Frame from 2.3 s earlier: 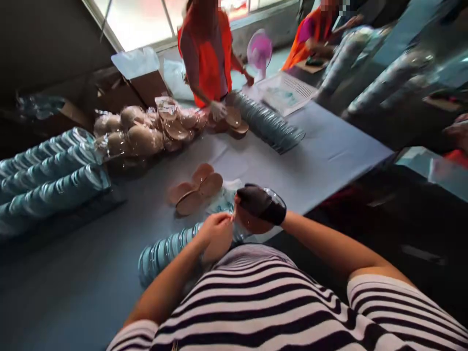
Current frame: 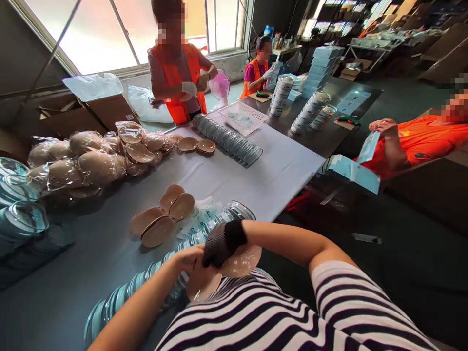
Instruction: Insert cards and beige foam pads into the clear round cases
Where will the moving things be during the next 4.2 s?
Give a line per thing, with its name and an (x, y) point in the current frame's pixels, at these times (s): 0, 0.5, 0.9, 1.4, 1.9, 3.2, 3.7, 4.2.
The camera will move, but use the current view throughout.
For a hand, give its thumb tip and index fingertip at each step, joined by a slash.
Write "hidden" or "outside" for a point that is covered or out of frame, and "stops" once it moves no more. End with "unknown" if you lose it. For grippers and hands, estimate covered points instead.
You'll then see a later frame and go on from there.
pair of beige foam pads: (222, 272) (210, 252) (210, 252) (202, 240) (191, 229) hidden (257, 224) (248, 200)
white printed card: hidden hidden hidden hidden (189, 206) hidden (255, 224) (247, 203)
right hand: (220, 251)/(219, 249) (220, 225)/(220, 226) (216, 226)/(217, 230) (214, 213)/(211, 209) (193, 197)/(194, 199) unknown

